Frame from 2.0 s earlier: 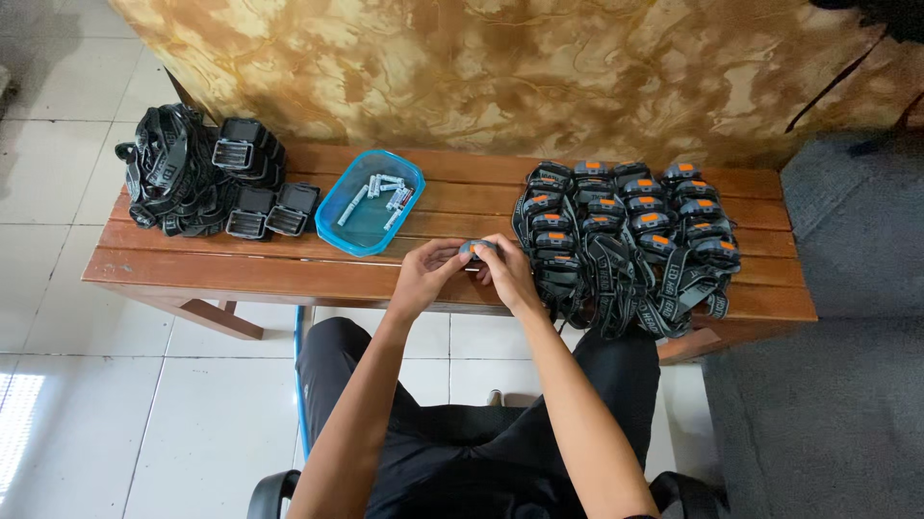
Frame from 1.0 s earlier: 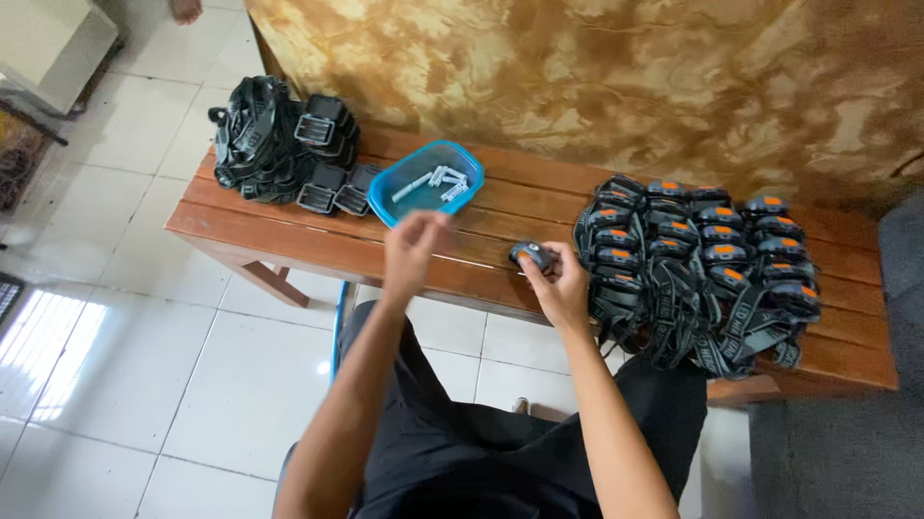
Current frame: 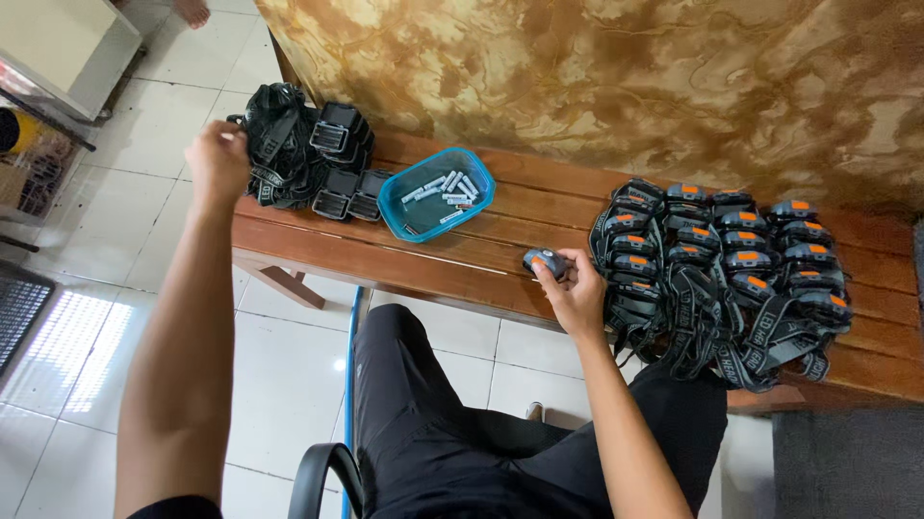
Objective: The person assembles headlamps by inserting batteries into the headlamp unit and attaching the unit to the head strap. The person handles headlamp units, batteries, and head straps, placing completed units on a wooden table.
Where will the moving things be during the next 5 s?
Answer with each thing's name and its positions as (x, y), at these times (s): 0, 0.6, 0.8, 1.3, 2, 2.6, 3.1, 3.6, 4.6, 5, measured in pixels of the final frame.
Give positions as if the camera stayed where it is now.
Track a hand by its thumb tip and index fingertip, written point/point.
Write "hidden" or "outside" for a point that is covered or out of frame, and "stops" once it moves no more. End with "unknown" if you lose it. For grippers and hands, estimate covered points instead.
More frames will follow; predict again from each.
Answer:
black and grey head strap: (248, 130) (181, 24) (210, 25) (440, 159) (555, 255) (532, 299) (545, 313) (552, 326) (550, 345) (559, 345)
left hand: (239, 134)/(241, 129) (138, 5)/(142, 2) outside (458, 158)/(467, 109) (549, 277)/(556, 228) (550, 315)/(560, 275) (565, 329)/(569, 290) (569, 335)/(574, 300) (565, 359)/(574, 323) (541, 351)/(544, 316)
right hand: (537, 267)/(553, 257) (537, 265)/(552, 260) (537, 265)/(553, 260) (530, 271)/(549, 257) (576, 262)/(572, 258) (575, 324)/(582, 245) (580, 296)/(583, 290) (588, 314)/(588, 314) (584, 337)/(582, 353) (630, 328)/(626, 340)

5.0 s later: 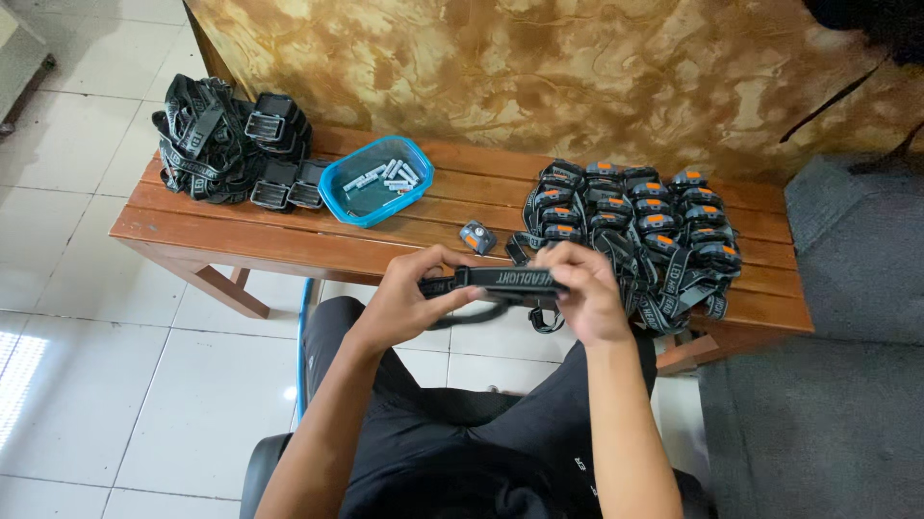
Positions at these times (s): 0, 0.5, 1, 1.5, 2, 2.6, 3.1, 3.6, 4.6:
left hand: (480, 293)/(479, 261) (475, 301)/(478, 267) (472, 296)/(474, 263) (471, 268)/(467, 241) (446, 283)/(450, 283) (440, 301)/(428, 290) (433, 231)/(431, 244) (487, 277)/(483, 258) (475, 290)/(469, 277)
right hand: (555, 266)/(553, 279) (547, 279)/(546, 297) (523, 292)/(529, 306) (491, 318)/(497, 308) (542, 281)/(550, 274) (578, 287)/(591, 283) (508, 295)/(526, 291) (478, 301)/(479, 297) (521, 303)/(506, 295)

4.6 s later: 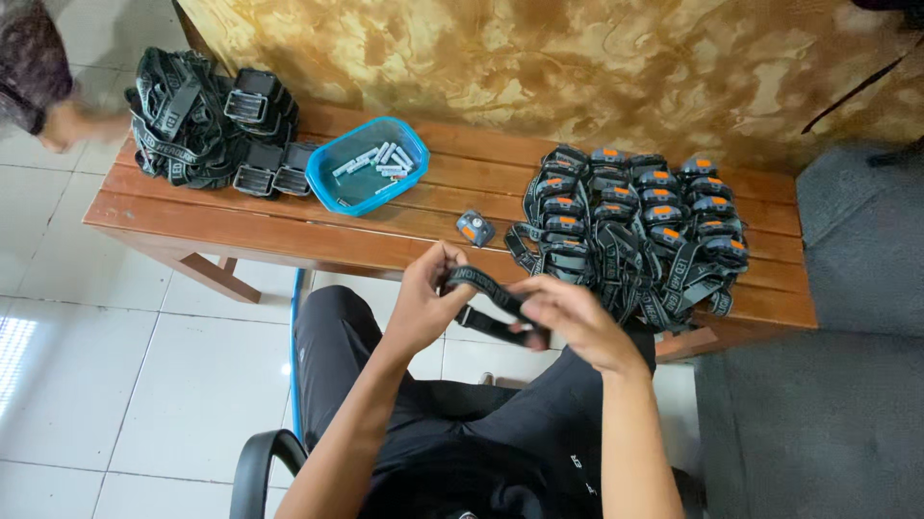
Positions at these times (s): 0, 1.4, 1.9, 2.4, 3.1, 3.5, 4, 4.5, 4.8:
grey headlamp unit with orange button: (475, 228) (475, 228) (475, 228) (477, 226) (478, 281) (507, 297) (510, 326) (496, 319) (483, 314)
black and grey head strap: (494, 297) (513, 288) (532, 304) (542, 323) (547, 317) (539, 341) (530, 373) (528, 345) (528, 329)
left hand: (473, 287)/(467, 273) (497, 341)/(499, 311) (468, 302)/(475, 283) (484, 247)/(473, 214) (474, 274)/(486, 249) (511, 295)/(518, 265) (524, 327)/(540, 302) (499, 318)/(518, 287) (491, 300)/(513, 286)
right hand: (522, 304)/(506, 294) (544, 277)/(558, 246) (511, 315)/(520, 286) (533, 324)/(524, 305) (563, 307)/(560, 286) (528, 332)/(520, 321) (533, 317)/(532, 312) (561, 317)/(544, 310) (575, 309)/(553, 289)

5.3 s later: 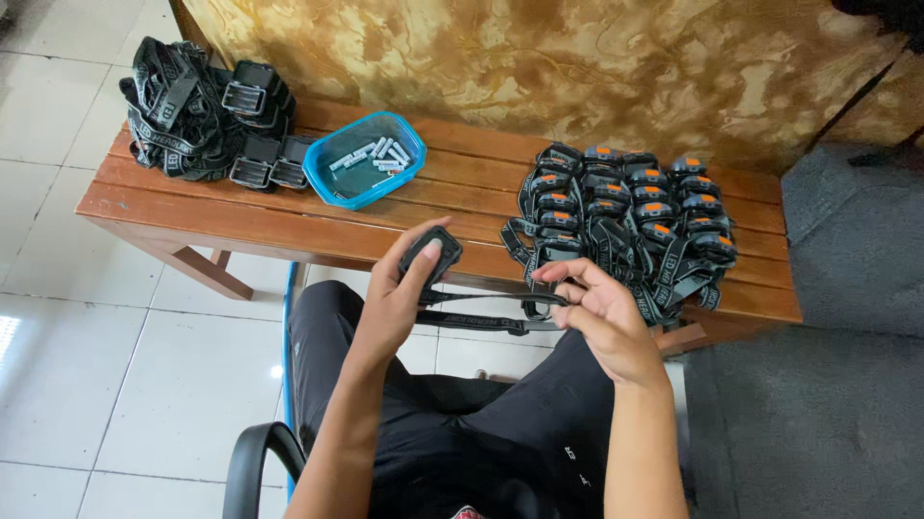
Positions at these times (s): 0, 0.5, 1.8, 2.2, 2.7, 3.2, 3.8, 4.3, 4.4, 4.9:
grey headlamp unit with orange button: (432, 255) (461, 280) (458, 287) (462, 279) (500, 292) (492, 305) (495, 317) stops
black and grey head strap: (491, 308) (509, 310) (528, 294) (547, 297) (528, 318) (523, 349) (529, 357) (525, 325) (526, 323) (535, 338)
left hand: (435, 244)/(450, 216) (486, 298)/(483, 280) (457, 285)/(478, 259) (464, 279)/(469, 246) (525, 328)/(508, 261) (506, 303)/(519, 289) (515, 317)/(522, 307) (521, 332)/(518, 306) (519, 323)/(519, 303) (500, 303)/(516, 304)
right hand: (556, 313)/(544, 272) (562, 271)/(567, 256) (595, 260)/(600, 249) (568, 286)/(589, 286) (506, 315)/(514, 301) (539, 310)/(528, 307) (539, 311)/(535, 330) (533, 318)/(526, 322) (534, 317)/(526, 319) (530, 312)/(527, 307)

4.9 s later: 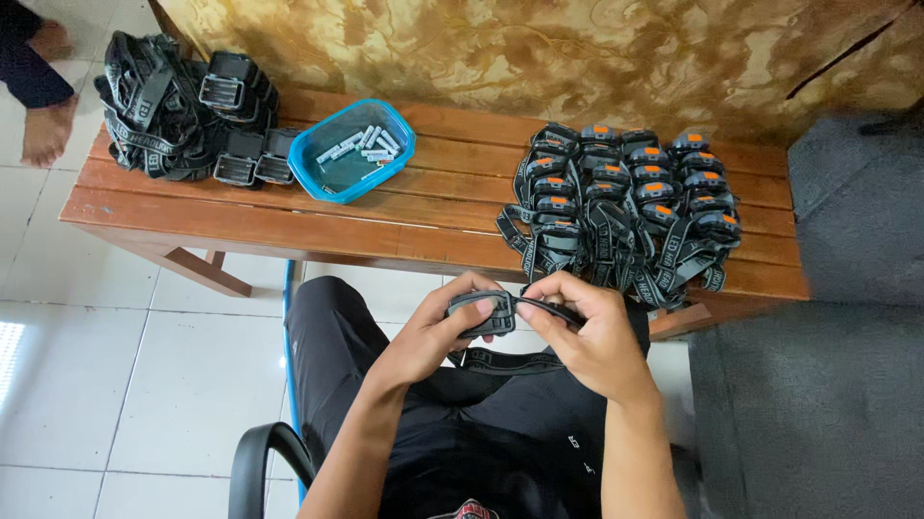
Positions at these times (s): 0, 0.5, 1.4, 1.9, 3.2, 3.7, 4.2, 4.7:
grey headlamp unit with orange button: (482, 313) (504, 292) (521, 289) (521, 293) (550, 259) (561, 238) (567, 239) (719, 206)
black and grey head strap: (528, 334) (506, 343) (490, 348) (483, 351) (472, 270) (476, 252) (482, 257) (702, 255)
left hand: (491, 300)/(508, 300) (495, 295)/(491, 247) (488, 289)/(487, 298) (483, 291)/(480, 302) (439, 265)/(439, 267) (423, 260)/(422, 240) (432, 279)/(431, 266) (422, 224)/(413, 235)
right hand: (523, 308)/(519, 303) (511, 313)/(504, 268) (521, 303)/(507, 269) (501, 306)/(507, 273) (524, 265)/(543, 225) (543, 244)/(553, 209) (555, 243)/(577, 211) (722, 211)/(747, 179)

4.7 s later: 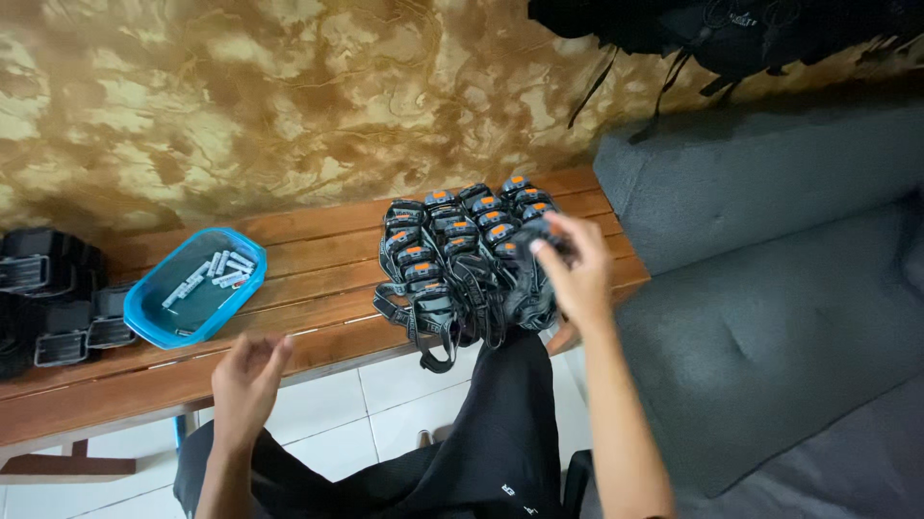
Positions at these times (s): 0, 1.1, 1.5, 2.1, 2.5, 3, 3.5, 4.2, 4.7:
grey headlamp unit with orange button: (540, 239) (559, 185) (559, 183) (552, 188) stops
black and grey head strap: (534, 288) (572, 225) (569, 223) stops
headlamp unit with open battery cover: (64, 334) (64, 334) (64, 334) (64, 334) (64, 334) (62, 339) outside (277, 272) (330, 300)
left hand: (288, 340)/(283, 353) (309, 316)/(302, 337) (309, 316)/(301, 341) (294, 325)/(284, 315) (266, 371)/(267, 369) (63, 352)/(27, 366) outside (224, 299)/(256, 274) (293, 337)/(316, 276)
right hand: (538, 247)/(545, 216) (566, 194)/(553, 164) (558, 180)/(552, 157) (306, 318)/(294, 294) (300, 327)/(294, 310) (312, 321)/(307, 307) (318, 320)/(312, 309) (331, 319)/(332, 309) (349, 289)/(350, 294)

